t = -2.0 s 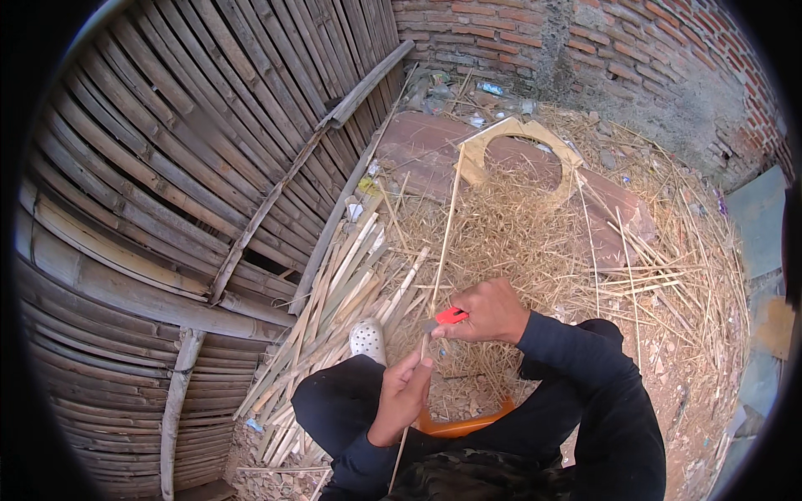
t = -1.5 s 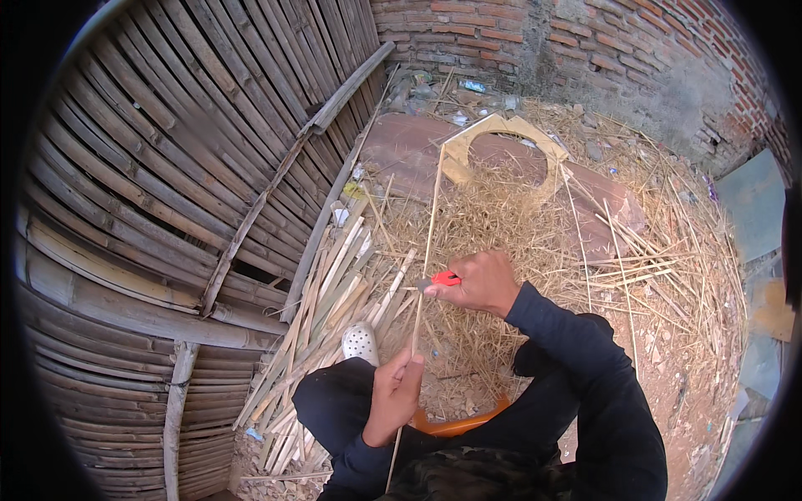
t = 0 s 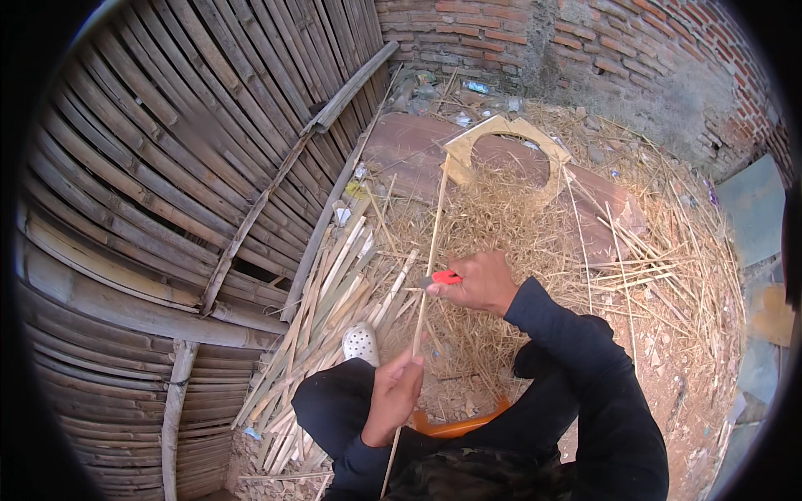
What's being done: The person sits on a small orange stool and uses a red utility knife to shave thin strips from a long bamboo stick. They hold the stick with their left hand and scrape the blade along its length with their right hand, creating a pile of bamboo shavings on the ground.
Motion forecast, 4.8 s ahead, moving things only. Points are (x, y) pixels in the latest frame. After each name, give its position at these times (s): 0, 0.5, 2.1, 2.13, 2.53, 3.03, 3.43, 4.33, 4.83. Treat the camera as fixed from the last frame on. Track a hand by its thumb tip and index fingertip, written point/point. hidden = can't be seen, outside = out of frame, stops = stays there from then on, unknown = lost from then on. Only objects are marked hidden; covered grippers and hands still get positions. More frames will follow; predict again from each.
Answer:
long thin bamboo stick: (421, 319) (415, 320) (474, 340) (470, 339) (432, 315) (426, 320) (433, 327) (431, 309) (428, 321)
red utility knife: (446, 277) (432, 307) (553, 179) (560, 177) (450, 321) (450, 299) (466, 251) (453, 307) (460, 261)
left hand: (422, 359)/(424, 336) (417, 361)/(420, 337) (446, 391)/(446, 364) (445, 390)/(446, 364) (426, 367)/(429, 345) (426, 366)/(426, 341) (434, 373)/(436, 350) (422, 357)/(436, 340) (427, 362)/(432, 339)
right hand: (431, 298)/(461, 284) (418, 310)/(445, 295) (532, 168)/(550, 192) (540, 166)/(555, 193) (437, 326)/(469, 306) (435, 321)/(469, 296) (448, 264)/(479, 254) (438, 316)/(471, 299) (438, 285)/(463, 273)

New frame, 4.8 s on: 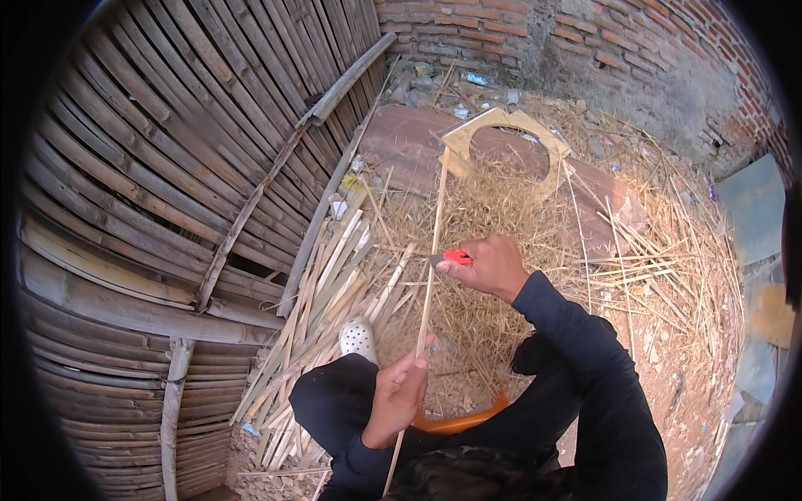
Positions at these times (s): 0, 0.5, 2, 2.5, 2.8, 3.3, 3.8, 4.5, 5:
long thin bamboo stick: (425, 318) (421, 307) (415, 317) (420, 310) (419, 310) (417, 309) (436, 322) (432, 330) (474, 349)
red utility knife: (457, 257) (437, 302) (447, 288) (438, 311) (437, 316) (438, 305) (455, 307) (457, 288) (499, 211)
left hand: (424, 361)/(429, 337) (419, 368)/(423, 344) (405, 354)/(424, 368) (410, 360)/(420, 382) (421, 367)/(427, 387) (435, 385)/(422, 393) (450, 398)/(437, 407) (463, 406)/(440, 410) (482, 434)/(459, 442)
right hand: (435, 282)/(461, 269) (425, 313)/(457, 293) (427, 314)/(456, 297) (422, 318)/(455, 300) (422, 326)/(449, 304) (421, 328)/(455, 301) (441, 309)/(471, 296) (439, 309)/(465, 287) (481, 216)/(507, 225)

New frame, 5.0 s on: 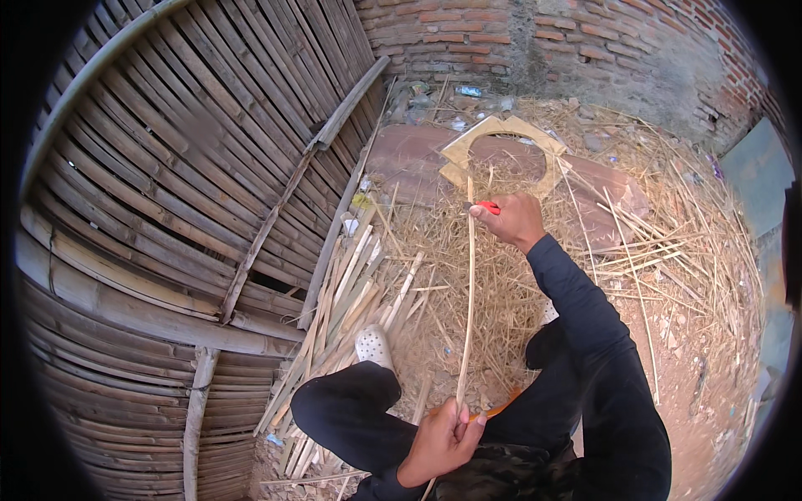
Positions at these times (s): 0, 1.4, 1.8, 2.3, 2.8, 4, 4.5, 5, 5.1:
long thin bamboo stick: (470, 332) (397, 256) (423, 220) (468, 216) (422, 230) (461, 289) (411, 237) (411, 233) (420, 235)
red utility knife: (487, 208) (477, 215) (527, 177) (528, 175) (458, 236) (535, 163) (467, 229) (446, 271) (442, 275)
left hand: (483, 415)/(461, 423) (407, 245)/(421, 236) (408, 318)/(404, 294) (403, 318)/(407, 316) (421, 295)/(426, 284) (433, 334)/(432, 314) (405, 290)/(413, 279) (410, 289)/(418, 275) (420, 295)/(426, 279)
right hand: (470, 213)/(499, 220) (452, 213)/(451, 225) (505, 167)/(511, 179) (506, 166)/(509, 177) (443, 243)/(460, 242) (512, 162)/(528, 185) (448, 244)/(485, 235) (429, 290)/(461, 273) (425, 294)/(458, 275)

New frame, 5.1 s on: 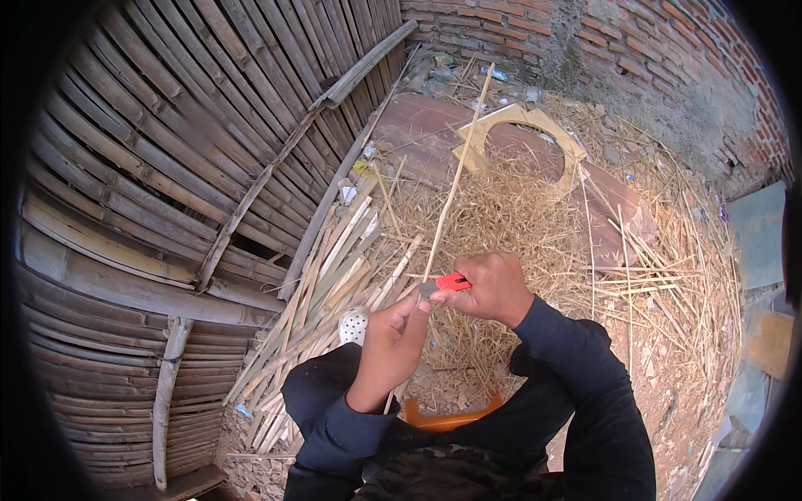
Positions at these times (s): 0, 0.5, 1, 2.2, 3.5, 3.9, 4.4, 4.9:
long thin bamboo stick: (437, 235) (444, 247) (428, 243) (443, 240) (429, 254) (467, 267) (474, 274) (490, 302)
red utility knife: (452, 282) (460, 253) (575, 178) (470, 232) (454, 253) (561, 178) (511, 216) (570, 197)
left hand: (428, 306)/(436, 286) (431, 319)/(431, 297) (422, 324)/(430, 304) (423, 309)/(437, 326) (424, 327)/(437, 342) (439, 350)/(450, 365) (432, 374)/(442, 387) (420, 420)/(431, 433)
right hand: (432, 303)/(468, 282) (435, 274)/(470, 262) (559, 159)/(564, 194) (445, 248)/(480, 233) (436, 271)/(471, 250) (546, 158)/(556, 189) (496, 212)/(513, 225) (559, 187)/(566, 202)

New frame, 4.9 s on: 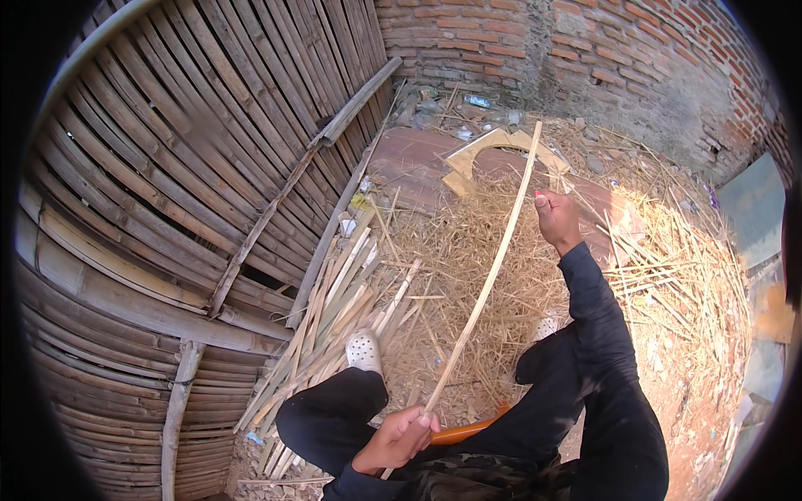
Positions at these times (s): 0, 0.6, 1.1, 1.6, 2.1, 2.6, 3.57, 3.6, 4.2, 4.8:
long thin bamboo stick: (481, 303) (497, 330) (405, 275) (445, 247) (446, 257) (427, 245) (441, 262) (441, 265) (427, 251) (425, 254)
red utility knife: (546, 203) (552, 191) (516, 216) (467, 257) (463, 246) (509, 217) (462, 249) (462, 250) (446, 298) (448, 284)
left hand: (426, 417)/(438, 430) (438, 457)/(446, 470) (402, 355)/(418, 366) (438, 306)/(447, 317) (443, 313)/(447, 326) (420, 317)/(431, 327) (436, 324)/(442, 321) (437, 323)/(443, 320) (415, 314)/(435, 324) (424, 320)/(437, 331)
right hand: (534, 195)/(545, 209) (549, 180)/(556, 194) (499, 213)/(522, 231) (446, 274)/(473, 268) (444, 263)/(473, 254) (491, 218)/(510, 237) (443, 264)/(474, 255) (444, 263)/(473, 254) (430, 307)/(459, 293) (430, 301)/(465, 284)

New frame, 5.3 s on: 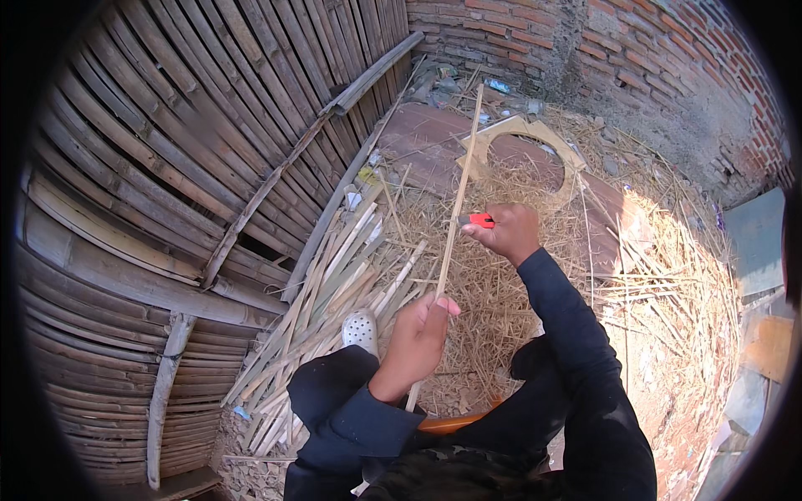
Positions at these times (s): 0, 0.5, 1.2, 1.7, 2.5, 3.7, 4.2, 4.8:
long thin bamboo stick: (450, 245) (448, 235) (450, 235) (455, 258) (425, 250) (468, 265) (449, 261) (450, 266)
red utility knife: (481, 220) (584, 199) (480, 262) (477, 241) (442, 296) (563, 182) (468, 262) (524, 223)
left hand: (444, 301)/(455, 314) (437, 289)/(449, 304) (439, 301)/(451, 313) (452, 329)/(460, 340) (409, 314)/(416, 339) (437, 360)/(432, 382) (436, 350)/(438, 352) (416, 367)/(426, 374)
right hand: (461, 231)/(493, 226) (557, 180)/(567, 205) (461, 278)/(487, 269) (474, 222)/(500, 231) (426, 308)/(458, 293) (540, 174)/(548, 204) (448, 282)/(482, 266) (508, 220)/(523, 237)

